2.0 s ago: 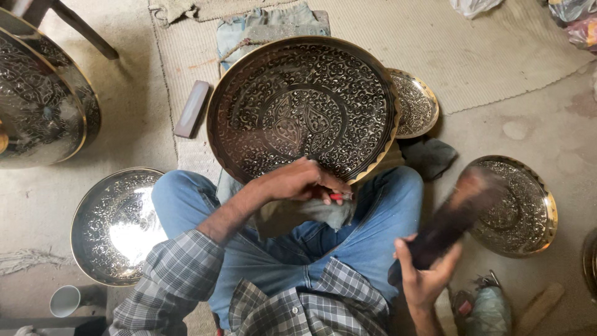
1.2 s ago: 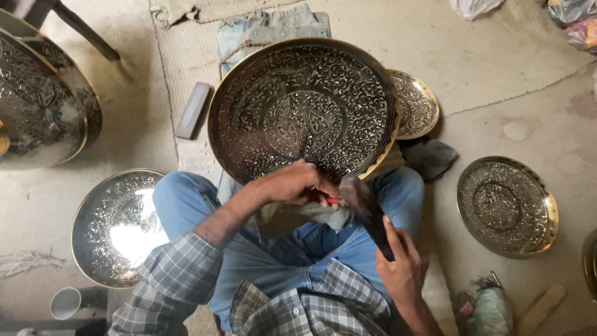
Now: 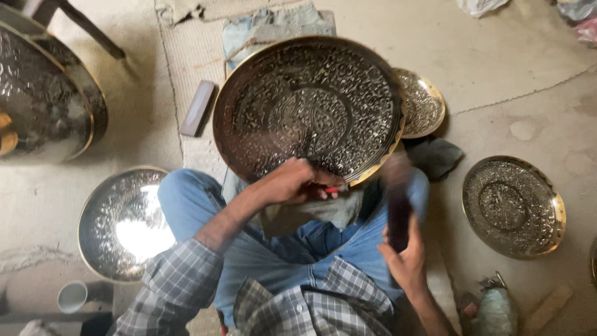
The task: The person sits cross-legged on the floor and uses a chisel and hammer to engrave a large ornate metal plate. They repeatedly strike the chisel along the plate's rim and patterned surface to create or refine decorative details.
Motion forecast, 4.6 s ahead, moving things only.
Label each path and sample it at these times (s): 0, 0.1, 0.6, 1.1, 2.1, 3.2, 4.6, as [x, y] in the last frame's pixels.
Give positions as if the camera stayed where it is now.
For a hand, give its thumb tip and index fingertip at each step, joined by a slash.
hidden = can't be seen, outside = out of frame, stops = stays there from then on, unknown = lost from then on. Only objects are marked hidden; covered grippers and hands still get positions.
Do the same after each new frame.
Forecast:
small red-handled chisel: [331, 190] [331, 189] [327, 183] [328, 180] [344, 197] [337, 186] [326, 168]
dark wooden mallet stick: [398, 203] [372, 206] [373, 194] [375, 197] [395, 215] [405, 199] [411, 183]
left hand: [308, 195]/[345, 181] [307, 195]/[342, 179] [307, 195]/[335, 171] [305, 190]/[333, 170] [325, 194]/[356, 188] [313, 192]/[348, 175] [319, 182]/[334, 157]
right hand: [381, 243]/[401, 203] [382, 242]/[398, 201] [382, 230]/[398, 187] [382, 233]/[393, 190] [396, 246]/[414, 216] [392, 236]/[418, 196] [395, 216]/[413, 187]

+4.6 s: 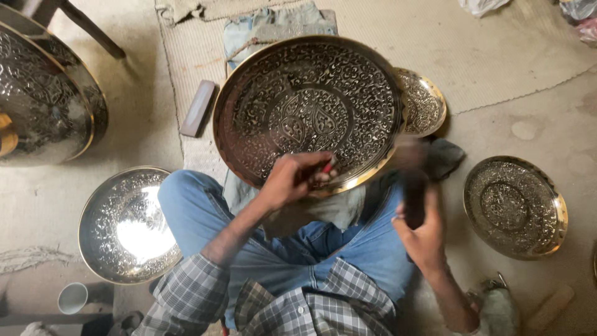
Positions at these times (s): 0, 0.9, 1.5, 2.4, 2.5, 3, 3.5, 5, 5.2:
small red-handled chisel: [327, 168] [353, 191] [352, 193] [346, 183] [344, 180] [342, 177] [339, 177] [360, 191] [358, 189]
dark wooden mallet stick: [412, 183] [469, 236] [397, 210] [392, 193] [414, 180] [376, 176] [380, 184] [439, 211] [432, 201]
left hand: [319, 183]/[335, 157] [339, 192]/[365, 179] [331, 192]/[364, 184] [325, 190]/[354, 169] [325, 189]/[351, 165] [336, 184]/[342, 168] [333, 186]/[343, 163] [341, 191]/[373, 182] [342, 191]/[372, 179]
right hand: [396, 217]/[414, 187] [420, 239]/[450, 231] [409, 241]/[420, 213] [407, 226]/[422, 180] [407, 221]/[421, 174] [403, 208]/[404, 162] [402, 218]/[404, 172] [419, 234]/[446, 206] [416, 234]/[436, 199]

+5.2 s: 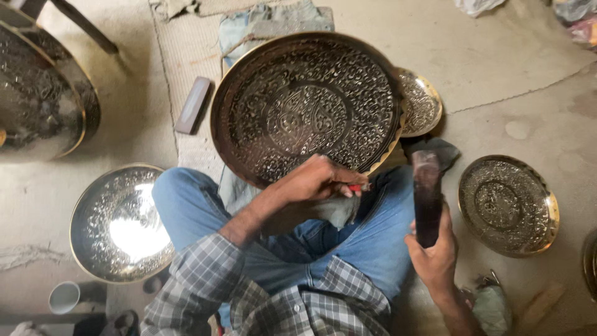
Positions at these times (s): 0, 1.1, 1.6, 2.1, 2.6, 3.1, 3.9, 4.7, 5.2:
small red-handled chisel: [354, 188] [347, 175] [345, 174] [298, 170] [221, 161] [211, 137] [309, 164] [337, 196] [334, 199]
dark wooden mallet stick: [427, 200] [418, 168] [416, 159] [418, 194] [466, 109] [411, 113] [442, 193] [453, 230] [384, 216]
left hand: [338, 189]/[368, 177] [342, 183]/[352, 163] [338, 183]/[349, 163] [300, 177]/[300, 159] [228, 168]/[215, 153] [215, 141]/[206, 129] [292, 175]/[311, 159] [331, 201]/[351, 193] [322, 199]/[346, 194]
right hand: [411, 232]/[431, 198] [410, 209]/[421, 161] [407, 203]/[422, 152] [389, 216]/[405, 198] [406, 154]/[429, 142] [385, 160]/[410, 148] [393, 212]/[409, 205] [405, 239]/[454, 226] [381, 242]/[396, 221]

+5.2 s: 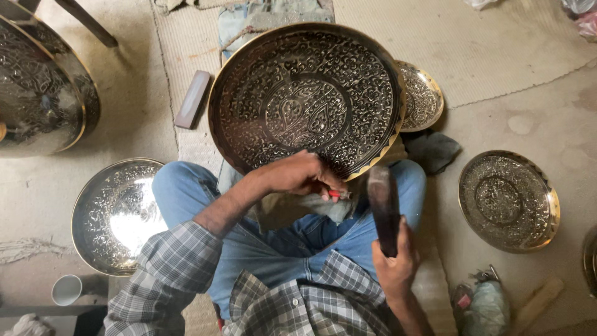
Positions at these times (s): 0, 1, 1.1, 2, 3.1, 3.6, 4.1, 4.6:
small red-handled chisel: [334, 194] [331, 186] [331, 185] [326, 175] [344, 187] [342, 189] [341, 187] [337, 180]
dark wooden mallet stick: [384, 211] [375, 207] [401, 198] [401, 180] [462, 223] [408, 209] [404, 204] [382, 195]
left hand: [323, 193]/[346, 189] [307, 189]/[344, 178] [308, 190]/[343, 176] [305, 186]/[332, 166] [333, 187]/[358, 180] [328, 192]/[354, 184] [315, 188]/[353, 180] [315, 185]/[346, 169]
right hand: [381, 237]/[396, 216] [380, 241]/[395, 205] [378, 240]/[399, 203] [378, 223]/[400, 181] [408, 233]/[449, 219] [394, 237]/[415, 210] [394, 235]/[415, 200] [393, 231]/[406, 189]

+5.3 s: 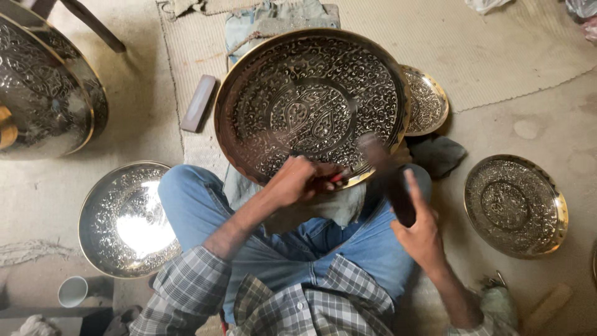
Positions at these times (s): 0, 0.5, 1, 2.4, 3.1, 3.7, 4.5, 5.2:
small red-handled chisel: [337, 177] [346, 173] [357, 188] [351, 183] [345, 174] [345, 171] [363, 184] [362, 186]
dark wooden mallet stick: [390, 182] [394, 191] [437, 211] [408, 191] [401, 163] [389, 178] [456, 209] [410, 204]
left hand: [320, 188]/[342, 169] [338, 181]/[353, 164] [341, 189]/[369, 180] [336, 187]/[361, 171] [341, 183]/[351, 163] [340, 180]/[349, 162] [353, 186]/[376, 174] [346, 188]/[375, 176]
right hand: [397, 219]/[410, 175] [395, 231]/[410, 186] [415, 242]/[446, 216] [410, 229]/[427, 187] [401, 205]/[413, 157] [402, 216]/[407, 170] [429, 232]/[462, 205] [433, 233]/[448, 202]

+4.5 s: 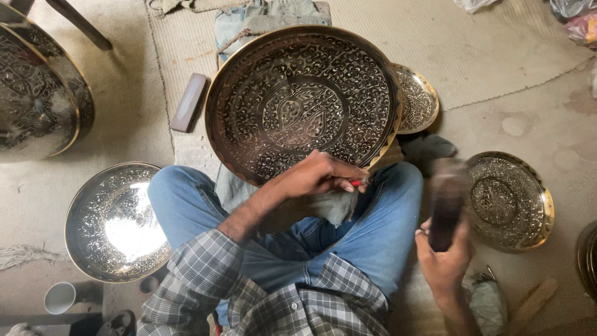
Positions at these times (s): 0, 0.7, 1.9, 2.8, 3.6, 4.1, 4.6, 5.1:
large ornate black and brass plate: [303, 106] [303, 106] [303, 106] [303, 106] [315, 108] [312, 107] [293, 109] [295, 107]
small red-handled chisel: [356, 183] [355, 185] [345, 172] [281, 164] [221, 147] [209, 125] [188, 129] [317, 172]
dark wooden mallet stick: [447, 205] [402, 202] [403, 157] [441, 203] [437, 87] [407, 123] [389, 123] [440, 206]
left hand: [346, 185]/[369, 172] [339, 186]/[368, 174] [340, 178]/[351, 159] [282, 175]/[278, 154] [223, 160]/[214, 145] [208, 121]/[207, 111] [189, 134]/[184, 122] [298, 183]/[320, 160]
right hand: [422, 229]/[452, 202] [425, 230]/[439, 199] [408, 199]/[418, 149] [397, 211]/[421, 192] [394, 142]/[417, 135] [370, 166]/[392, 161] [358, 166]/[381, 157] [392, 218]/[410, 209]

